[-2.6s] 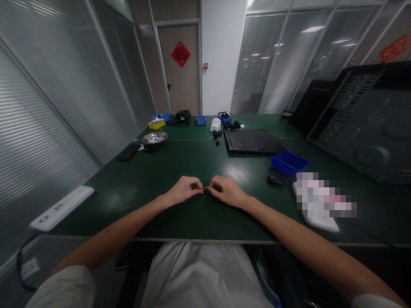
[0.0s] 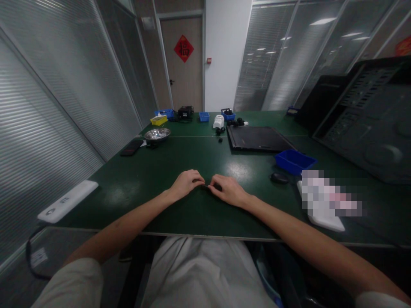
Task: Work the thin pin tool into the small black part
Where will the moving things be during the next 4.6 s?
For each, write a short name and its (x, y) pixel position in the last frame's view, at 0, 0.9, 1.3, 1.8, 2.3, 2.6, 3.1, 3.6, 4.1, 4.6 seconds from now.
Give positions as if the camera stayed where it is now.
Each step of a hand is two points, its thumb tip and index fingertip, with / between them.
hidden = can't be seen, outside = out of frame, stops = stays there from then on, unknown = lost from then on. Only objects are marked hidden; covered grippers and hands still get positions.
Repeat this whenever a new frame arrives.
small black part: (204, 184) (203, 184) (130, 163) (110, 166) (110, 167) (137, 170) (191, 175) (205, 184) stops
left hand: (204, 183)/(205, 185) (200, 187)/(205, 185) (130, 164)/(132, 161) (109, 166)/(110, 165) (110, 166)/(107, 167) (109, 167)/(107, 168) (188, 176)/(190, 175) (204, 189)/(205, 181) (205, 188)/(206, 186) (204, 184)/(206, 182)

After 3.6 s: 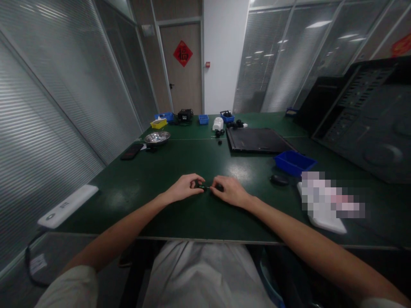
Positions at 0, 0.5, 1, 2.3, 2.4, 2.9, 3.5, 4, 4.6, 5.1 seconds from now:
small black part: (205, 187) (206, 189) (206, 187) (207, 186) (205, 188) (208, 190) (144, 167) (120, 168) (112, 169) (113, 170)
left hand: (204, 192)/(205, 185) (204, 191)/(205, 189) (204, 188)/(206, 186) (206, 187)/(207, 188) (205, 187)/(208, 189) (206, 192)/(209, 188) (144, 168)/(145, 165) (120, 170)/(120, 168) (112, 172)/(112, 168) (112, 172)/(112, 169)

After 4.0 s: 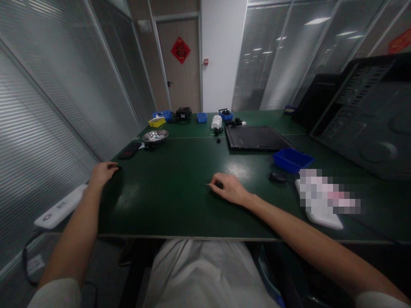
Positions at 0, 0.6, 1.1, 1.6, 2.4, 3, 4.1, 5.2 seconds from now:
small black part: (119, 167) (111, 168) (111, 169) (142, 174) (204, 184) (205, 185) (204, 181) (141, 162)
left hand: (118, 169)/(119, 167) (111, 170)/(111, 167) (110, 171)/(110, 168) (110, 170)/(110, 170) (202, 187)/(204, 183) (203, 187)/(206, 184) (204, 183)/(205, 182) (142, 165)/(142, 160)

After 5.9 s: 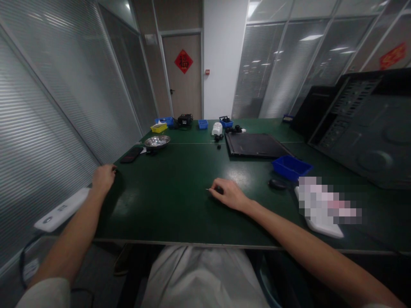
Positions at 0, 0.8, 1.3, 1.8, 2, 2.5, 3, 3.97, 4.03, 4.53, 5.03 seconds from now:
small black part: (116, 170) (117, 172) (121, 169) (204, 189) (204, 189) (205, 191) (206, 190) (206, 189) (205, 188) (145, 169) hidden
left hand: (116, 172)/(116, 168) (117, 173)/(118, 171) (122, 169)/(122, 169) (204, 192)/(204, 192) (203, 192)/(205, 187) (204, 192)/(207, 190) (204, 192)/(209, 191) (205, 193)/(206, 191) (205, 192)/(206, 190) (147, 171)/(148, 168) unknown

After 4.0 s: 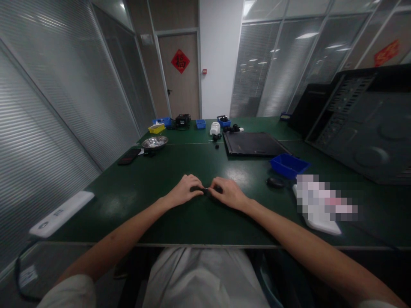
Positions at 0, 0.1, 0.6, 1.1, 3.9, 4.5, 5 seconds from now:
small black part: (205, 190) (203, 189) (142, 170) hidden (107, 174) (203, 191) (204, 191)
left hand: (203, 194)/(205, 191) (203, 193)/(205, 191) (145, 173)/(146, 170) unknown

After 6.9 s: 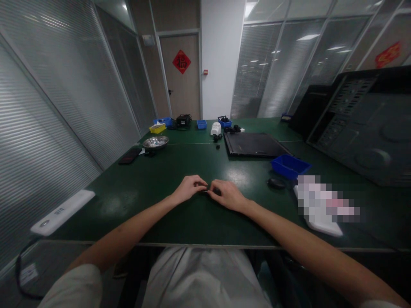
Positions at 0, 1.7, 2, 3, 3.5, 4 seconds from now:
small black part: (207, 187) (113, 175) (112, 174) (111, 175) (111, 175) (119, 174)
left hand: (206, 188)/(207, 186) (114, 176)/(115, 173) (113, 176)/(112, 173) (111, 176)/(111, 174) (112, 174)/(110, 175) (119, 173)/(119, 175)

